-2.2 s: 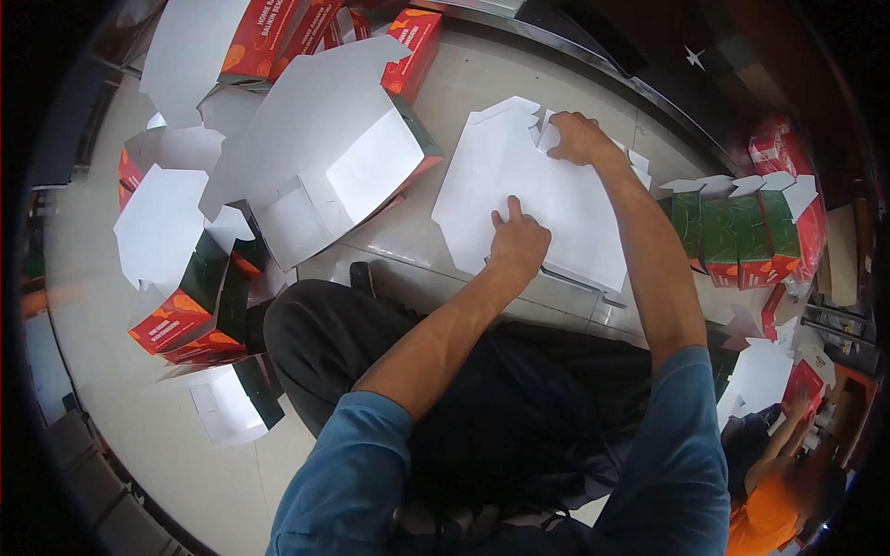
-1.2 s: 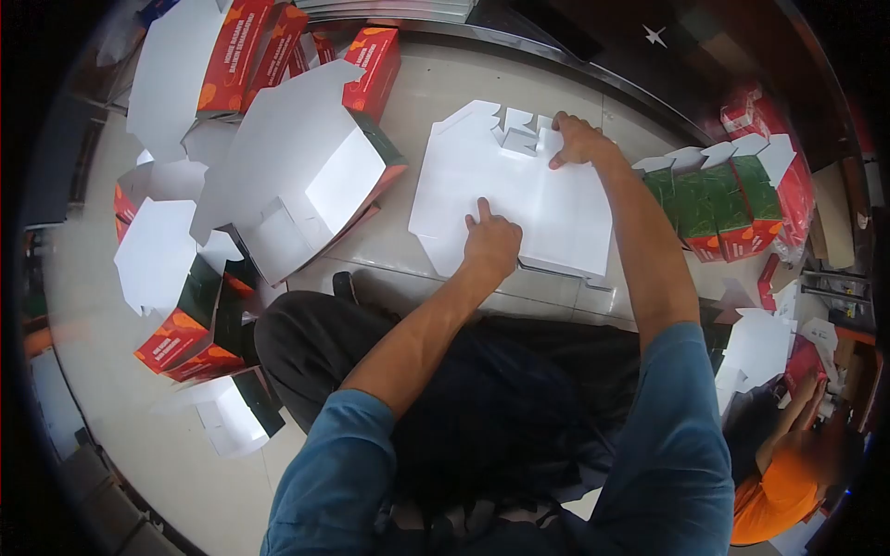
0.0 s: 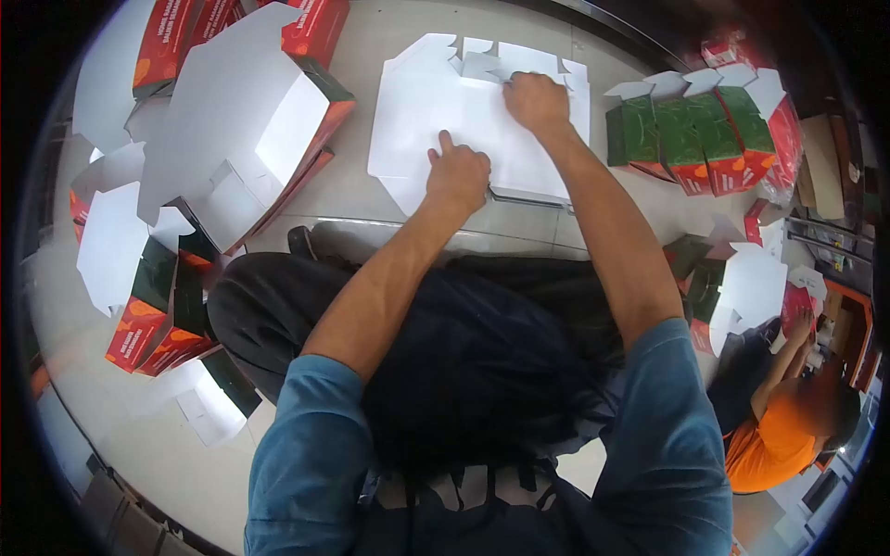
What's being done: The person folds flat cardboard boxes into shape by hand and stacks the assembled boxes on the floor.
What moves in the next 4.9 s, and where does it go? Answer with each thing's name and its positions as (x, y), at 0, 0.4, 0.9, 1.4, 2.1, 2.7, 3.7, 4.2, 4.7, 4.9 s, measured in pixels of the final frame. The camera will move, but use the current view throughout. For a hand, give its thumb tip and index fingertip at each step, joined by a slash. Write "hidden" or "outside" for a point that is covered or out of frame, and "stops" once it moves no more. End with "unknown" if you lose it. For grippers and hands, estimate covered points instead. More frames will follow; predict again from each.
green and red cardboard box: (480, 125) (476, 129) (477, 132) (483, 120) (465, 134) (469, 138) (464, 135) (471, 148) (472, 145) (492, 157)
left hand: (474, 185)/(471, 169) (472, 183)/(471, 167) (475, 185)/(472, 172) (471, 190)/(466, 169) (430, 196)/(424, 177) (427, 193)/(425, 178) (428, 200)/(426, 179) (476, 211)/(454, 198) (474, 196)/(466, 188) (492, 173)/(487, 164)
right hand: (509, 90)/(515, 90) (483, 117)/(502, 80) (489, 120)/(516, 82) (486, 128)/(513, 86) (566, 130)/(564, 96) (555, 131)/(554, 126) (523, 173)/(551, 125) (580, 208)/(592, 176) (581, 178)/(591, 151) (563, 193)/(570, 153)

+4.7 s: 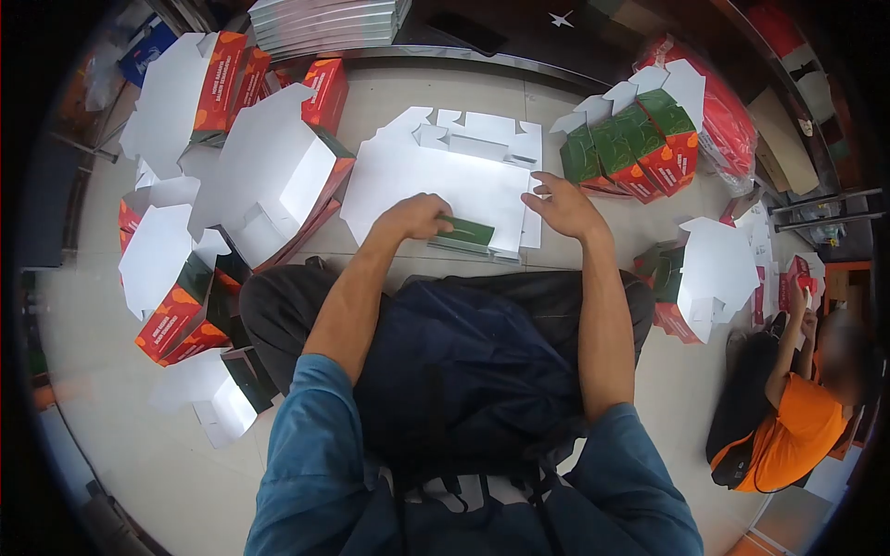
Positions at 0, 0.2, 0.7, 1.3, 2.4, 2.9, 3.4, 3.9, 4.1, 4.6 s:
green and red cardboard box: (445, 188) (453, 188) (456, 200) (462, 212) (453, 189) (448, 177) (469, 199) (443, 175) (442, 172) (476, 180)
left hand: (450, 227)/(445, 223) (459, 205)/(456, 199) (479, 196)/(479, 198) (489, 210)/(493, 210) (467, 137)/(465, 140) (493, 169)/(495, 150) (471, 148)/(474, 142) (482, 155)/(480, 141) (482, 153)/(482, 141) (477, 179)/(474, 161)
right hand: (525, 196)/(535, 176) (498, 199)/(503, 172) (543, 167)/(549, 163) (510, 198)/(509, 192) (477, 196)/(476, 170) (502, 192)/(529, 134) (535, 186)/(518, 160) (508, 195)/(498, 171) (506, 192)/(496, 164) (524, 165)/(521, 149)

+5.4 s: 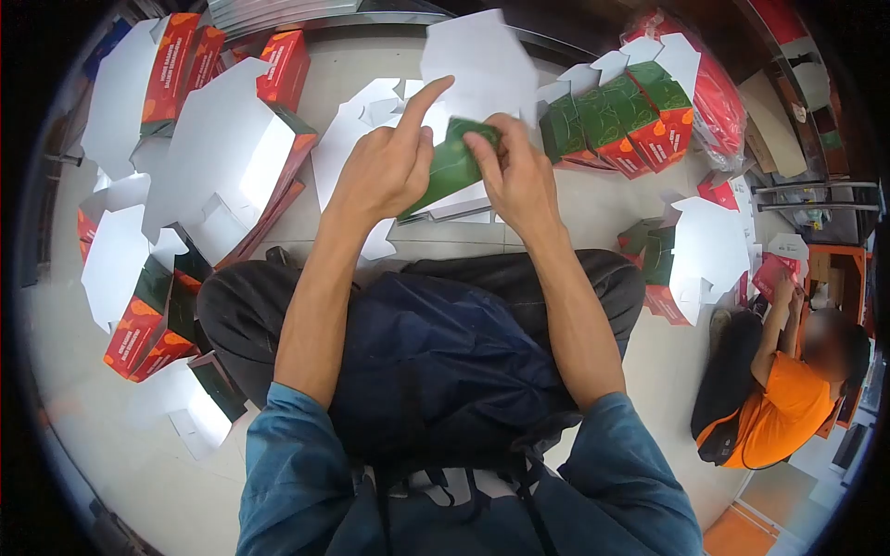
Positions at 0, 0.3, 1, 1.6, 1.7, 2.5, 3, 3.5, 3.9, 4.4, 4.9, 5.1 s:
green and red cardboard box: (466, 132) (447, 142) (449, 146) (436, 143) (458, 132) (705, 257) stops
green and red cardboard box: (355, 139) (355, 139) (355, 139) (355, 139) (355, 139) (428, 157) (418, 161) (433, 165) (428, 174) (424, 178) (444, 166) (443, 172)
left hand: (424, 134)/(442, 81) (418, 125)/(433, 77) (435, 140)/(435, 114) (416, 107)/(419, 79) (473, 148)/(481, 112) (443, 227)/(440, 194) (455, 209)/(443, 201) (446, 164)/(446, 164) (469, 170)/(469, 166) (464, 148)/(464, 149) (413, 81)/(429, 81) (401, 79)/(423, 76)
right hand: (470, 142)/(485, 125) (455, 159)/(472, 144) (458, 154)/(479, 143) (445, 176)/(458, 126) (479, 155)/(476, 125) (720, 281)/(718, 277) (538, 172)/(534, 157) (534, 160)/(541, 141) (522, 147)/(530, 144) (489, 161)/(503, 125) (460, 214)/(456, 172) (465, 223)/(459, 179)

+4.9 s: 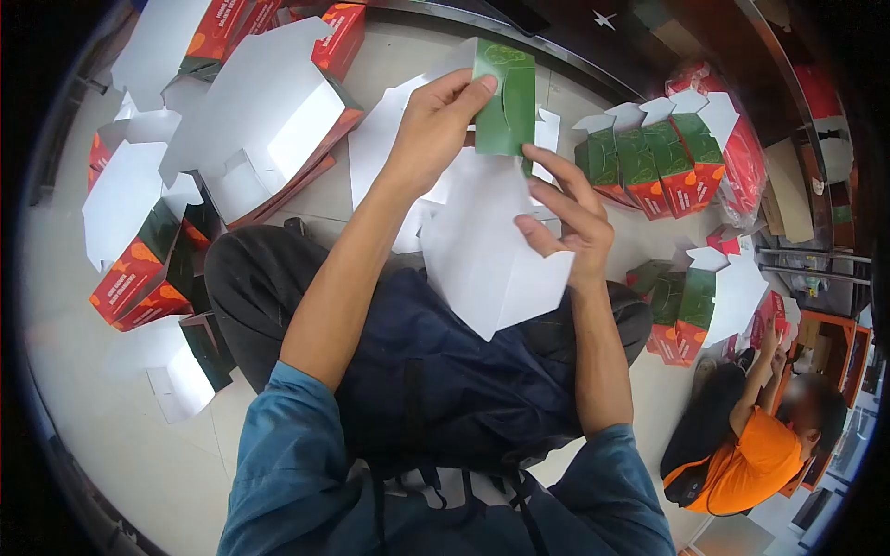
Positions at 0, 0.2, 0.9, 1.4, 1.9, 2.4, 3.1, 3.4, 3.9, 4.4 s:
green and red cardboard box: (494, 174) (492, 179) (500, 184) (505, 127) (507, 180) (481, 147) (519, 158) (523, 153) (525, 158) (758, 255)
left hand: (494, 85)/(504, 88) (483, 79)/(501, 82) (532, 123)/(533, 112) (545, 229)/(559, 222) (509, 127)/(512, 116) (540, 145)/(539, 131) (506, 165)/(521, 145) (495, 150)/(514, 112) (506, 135)/(533, 106) (566, 222)/(583, 189)
right hand: (509, 225)/(519, 183) (514, 234)/(522, 191) (524, 204)/(535, 170) (613, 183)/(658, 119) (592, 207)/(588, 163) (551, 182)/(559, 140) (541, 165)/(545, 142) (533, 167)/(549, 161) (532, 195)/(527, 160) (758, 295)/(768, 268)

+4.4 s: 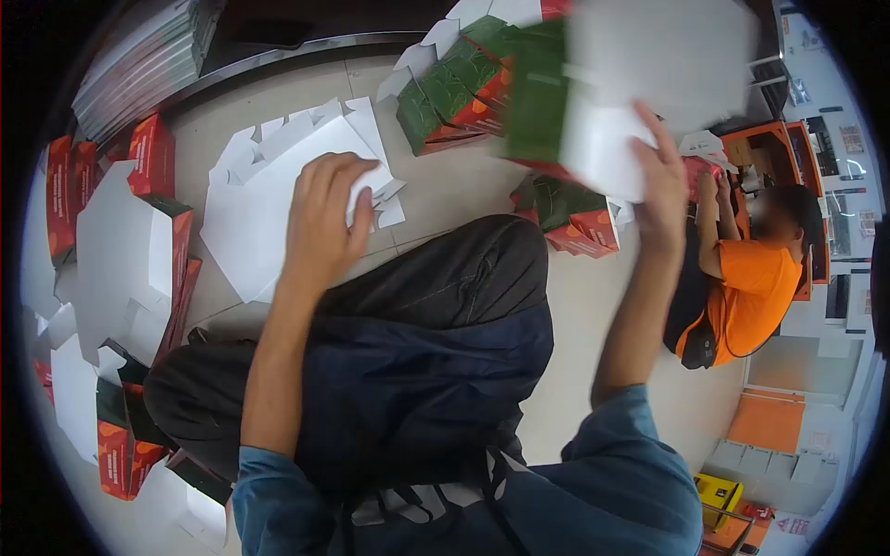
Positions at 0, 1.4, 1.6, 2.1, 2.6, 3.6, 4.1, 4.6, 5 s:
green and red cardboard box: (612, 104) (627, 162) stops
green and red cardboard box: (292, 188) (269, 206) (261, 197) (261, 223) (233, 181) (232, 210) (235, 184) (235, 212) (263, 216)
left hand: (372, 200)/(365, 161) (300, 182)/(302, 181) (303, 183)/(305, 180) (318, 194)/(323, 184) (270, 144)/(275, 136) (273, 131)/(290, 126) (301, 135)/(322, 133) (285, 137)/(290, 126) (417, 237)/(398, 201)
right hand: (633, 143)/(631, 110) (379, 148)/(379, 132) (358, 156)/(362, 139) (346, 186)/(341, 173) (337, 161)/(348, 102) (312, 197)/(292, 161) (325, 170)/(329, 150) (320, 186)/(327, 127) (369, 141)/(358, 108)

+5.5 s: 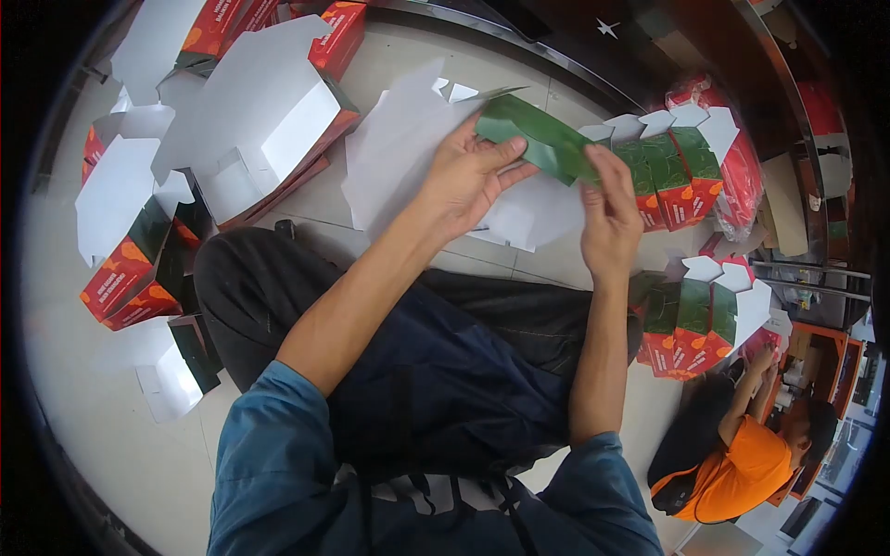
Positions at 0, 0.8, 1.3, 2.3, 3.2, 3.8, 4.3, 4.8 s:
green and red cardboard box: (494, 160) (474, 147) (478, 105) (540, 168) (687, 404) (631, 422) stops
green and red cardboard box: (411, 163) (411, 163) (411, 163) (411, 163) (411, 163) (483, 195) (443, 185) (464, 191)
left hand: (520, 134)/(518, 110) (518, 141)/(512, 115) (507, 133)/(507, 107) (513, 177)/(548, 140) (521, 220)/(526, 189) (486, 197)/(491, 187) (460, 173)/(468, 163) (471, 201)/(485, 188)
right hand: (573, 185)/(585, 153) (531, 201)/(530, 163) (540, 200)/(536, 173) (533, 199)/(540, 171) (696, 413)/(716, 389) (648, 440)/(649, 431) (525, 178)/(530, 169) (505, 202)/(512, 188)

